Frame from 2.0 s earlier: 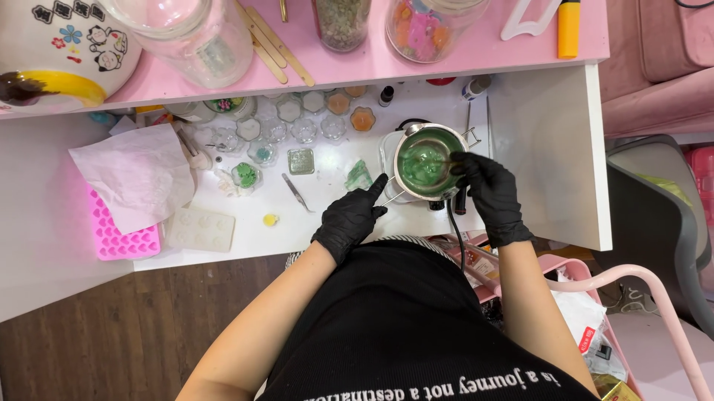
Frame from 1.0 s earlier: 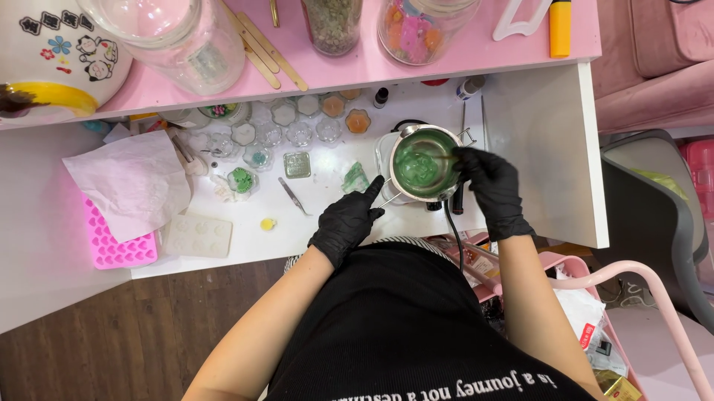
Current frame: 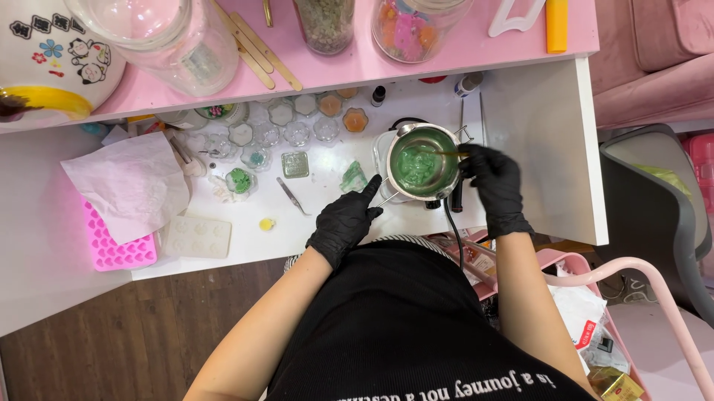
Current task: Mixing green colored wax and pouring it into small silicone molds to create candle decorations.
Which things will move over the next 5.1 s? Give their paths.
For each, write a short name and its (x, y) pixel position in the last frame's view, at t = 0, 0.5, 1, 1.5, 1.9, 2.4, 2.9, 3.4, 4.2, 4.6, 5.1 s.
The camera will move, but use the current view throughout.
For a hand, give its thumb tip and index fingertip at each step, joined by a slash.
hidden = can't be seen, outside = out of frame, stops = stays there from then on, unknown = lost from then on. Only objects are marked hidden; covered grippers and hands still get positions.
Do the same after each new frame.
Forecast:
steel melting pot with wire handle: (425, 162) (432, 166) (430, 169) (430, 167) (430, 166) (430, 166) (427, 166) (413, 158) (411, 163) (404, 184) (360, 198)
long gold stirring spoon: (448, 154) (450, 154) (468, 165) (469, 169) (470, 162) (471, 160) (468, 160) (461, 158) (445, 164) (424, 180) (424, 180)
left hand: (380, 213)/(377, 177) (384, 216)/(388, 181) (383, 216)/(389, 179) (385, 215)/(389, 179) (385, 215)/(389, 178) (385, 214)/(389, 177) (384, 213)/(389, 175) (378, 205)/(375, 169) (373, 207)/(372, 171) (377, 221)/(366, 185) (253, 283)/(245, 259)
right hand: (479, 151)/(467, 147) (480, 149)/(472, 144) (492, 165)/(488, 158) (497, 171)/(492, 165) (495, 163)/(488, 157) (495, 160)/(490, 155) (493, 159)/(488, 154) (490, 158)/(485, 151) (470, 163)/(468, 154) (481, 174)/(483, 161) (381, 192)/(373, 180)

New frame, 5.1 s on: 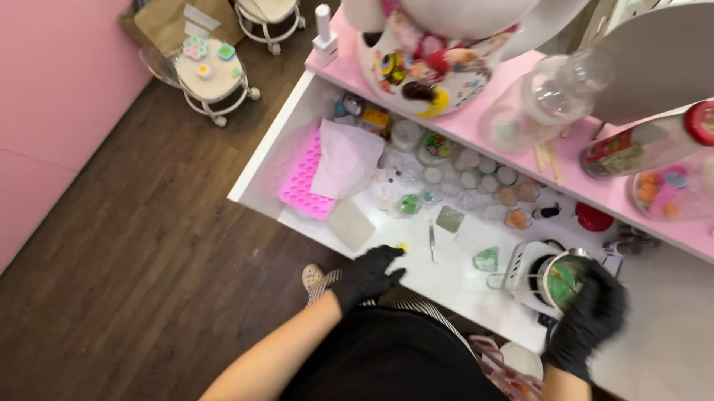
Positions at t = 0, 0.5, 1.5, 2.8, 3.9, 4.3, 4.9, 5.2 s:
flower-shaped multi-cavity silicone mold: (195, 47) (195, 47) (195, 47) (195, 47) (176, 59) (162, 51) (152, 47) (144, 40)
small translucent silicone mold: (236, 74) (236, 74) (236, 74) (236, 74) (193, 80) (180, 62) (156, 30) (156, 30)
small green wax cactus piece: (236, 74) (236, 74) (236, 74) (236, 74) (192, 80) (179, 62) (156, 30) (156, 30)
white rolling stool with clear backrest: (209, 71) (209, 71) (209, 71) (177, 72) (149, 25) stops
left hand: (403, 275)/(402, 253) (259, 269)/(261, 254) (74, 244)/(80, 236) (132, 72)/(136, 76) (186, 77)/(186, 76) (169, 71)/(178, 74) (163, 76)/(173, 81) (163, 73)/(171, 82)
right hand: (583, 284)/(586, 271) (281, 234)/(267, 223) (158, 170)/(166, 156) (182, 108)/(192, 116) (208, 115)/(222, 114) (191, 84)/(196, 87) (182, 87)/(185, 91) (175, 78)/(179, 84)

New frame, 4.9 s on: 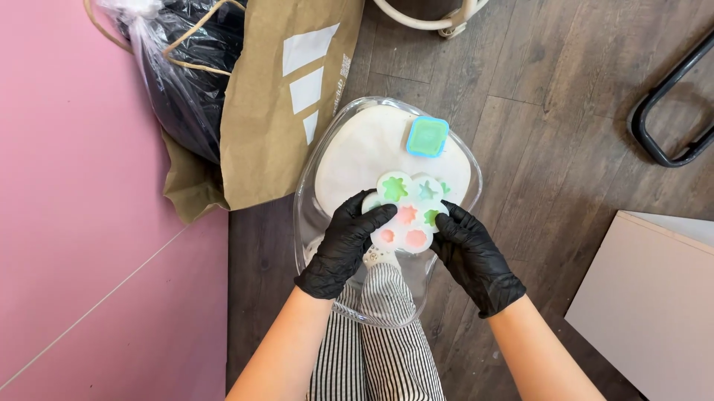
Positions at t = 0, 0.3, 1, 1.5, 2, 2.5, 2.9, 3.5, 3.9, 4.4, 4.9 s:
flower-shaped multi-cavity silicone mold: (405, 212) (401, 223) (375, 217) (311, 177) (286, 158) stops
small translucent silicone mold: (444, 187) (444, 187) (444, 187) (409, 194) (407, 193) (397, 210) (361, 194) (352, 253) outside hidden hidden
small green wax cactus piece: (444, 187) (444, 187) (444, 187) (409, 195) (407, 194) (397, 212) (364, 197) (352, 244) outside outside outside
round white mold with yellow daisy: (392, 201) (392, 201) (392, 201) (392, 201) (372, 204) (354, 179) (333, 122) (407, 261) stops
left hand: (389, 212)/(391, 196) (382, 202)/(386, 198) (366, 192)/(361, 216) (301, 163)/(298, 170) (372, 221)/(372, 179) (363, 200)/(358, 161) (337, 143)/(343, 96) (305, 225)/(289, 203) (391, 362)/(394, 334) outside outside
right hand: (441, 215)/(429, 206) (437, 216)/(421, 204) (421, 192)/(402, 201) (416, 195)/(428, 178) (406, 208)/(421, 194) (403, 221)/(414, 216) (380, 199)/(383, 197) (366, 232)/(366, 225) (435, 366)/(410, 345) outside outside

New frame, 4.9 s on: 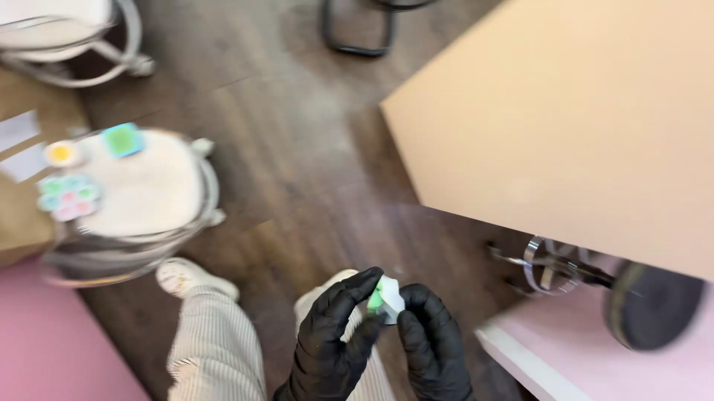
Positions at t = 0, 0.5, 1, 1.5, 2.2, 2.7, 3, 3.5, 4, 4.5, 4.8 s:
small translucent silicone mold: (388, 299) outside outside outside outside outside outside outside outside outside outside
small green wax cactus piece: (376, 299) (672, 334) outside outside outside outside outside outside stops
left hand: (381, 318)/(372, 277) outside outside outside outside outside outside outside outside outside outside
right hand: (405, 317)/(405, 298) outside outside outside outside outside outside outside outside outside outside

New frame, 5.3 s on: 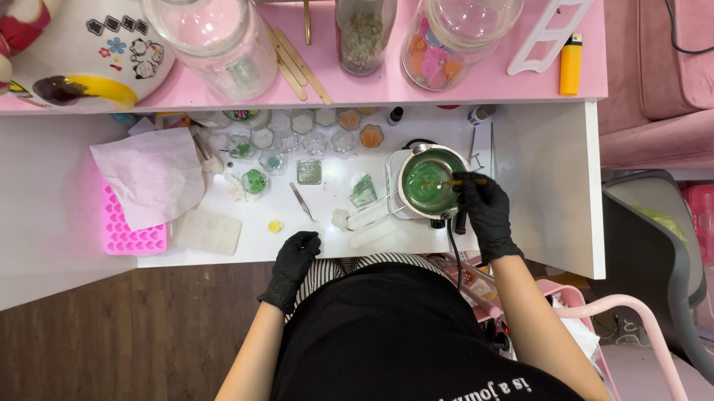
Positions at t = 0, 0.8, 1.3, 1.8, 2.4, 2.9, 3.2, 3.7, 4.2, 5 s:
long gold stirring spoon: (457, 183) (469, 173) (463, 179) (459, 173) (444, 163) stops
left hand: (318, 242)/(317, 236) (311, 241)/(310, 233) (317, 242)/(315, 236) (316, 243)/(314, 238) (305, 251)/(305, 249) (282, 287)/(286, 283) (282, 295)/(287, 291) (282, 283)/(287, 275) (273, 281)/(277, 271) (299, 236)/(300, 227)
right hand: (469, 184)/(464, 177) (484, 174)/(477, 167) (481, 172)/(474, 166) (480, 170)/(472, 165) (489, 229)/(486, 225) (439, 206)/(446, 200) (460, 194)/(462, 185) (440, 168)/(459, 151) (399, 234)/(395, 227) (414, 237)/(414, 228)

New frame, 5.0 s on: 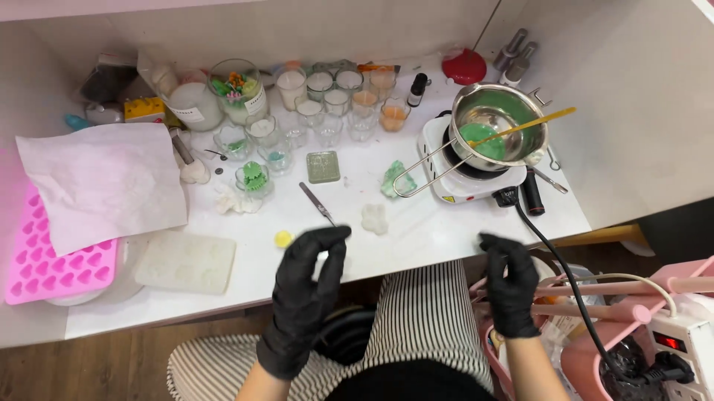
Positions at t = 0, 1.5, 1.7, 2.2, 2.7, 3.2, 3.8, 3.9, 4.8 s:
steel melting pot with wire handle: (498, 126) (491, 99) (492, 76) (503, 72) (454, 103) (330, 188) (333, 196) (338, 194) (324, 196)
long gold stirring spoon: (522, 126) (580, 103) (600, 95) (595, 95) (542, 123) (379, 197) (384, 194) (390, 197) (432, 219)
left hand: (342, 250)/(344, 233) (447, 161)/(438, 143) (449, 142)/(438, 126) (455, 139)/(450, 121) (413, 181)/(405, 171) (326, 276)/(312, 264) (325, 278)/(313, 268) (329, 279)/(316, 269) (320, 278)/(309, 269)
right hand: (494, 250)/(490, 235) (623, 101)/(616, 93) (650, 100)/(647, 88) (646, 99)/(644, 84) (597, 125)/(584, 113) (410, 206)/(393, 197) (418, 187)/(406, 183) (421, 189)/(410, 185) (474, 210)/(459, 211)

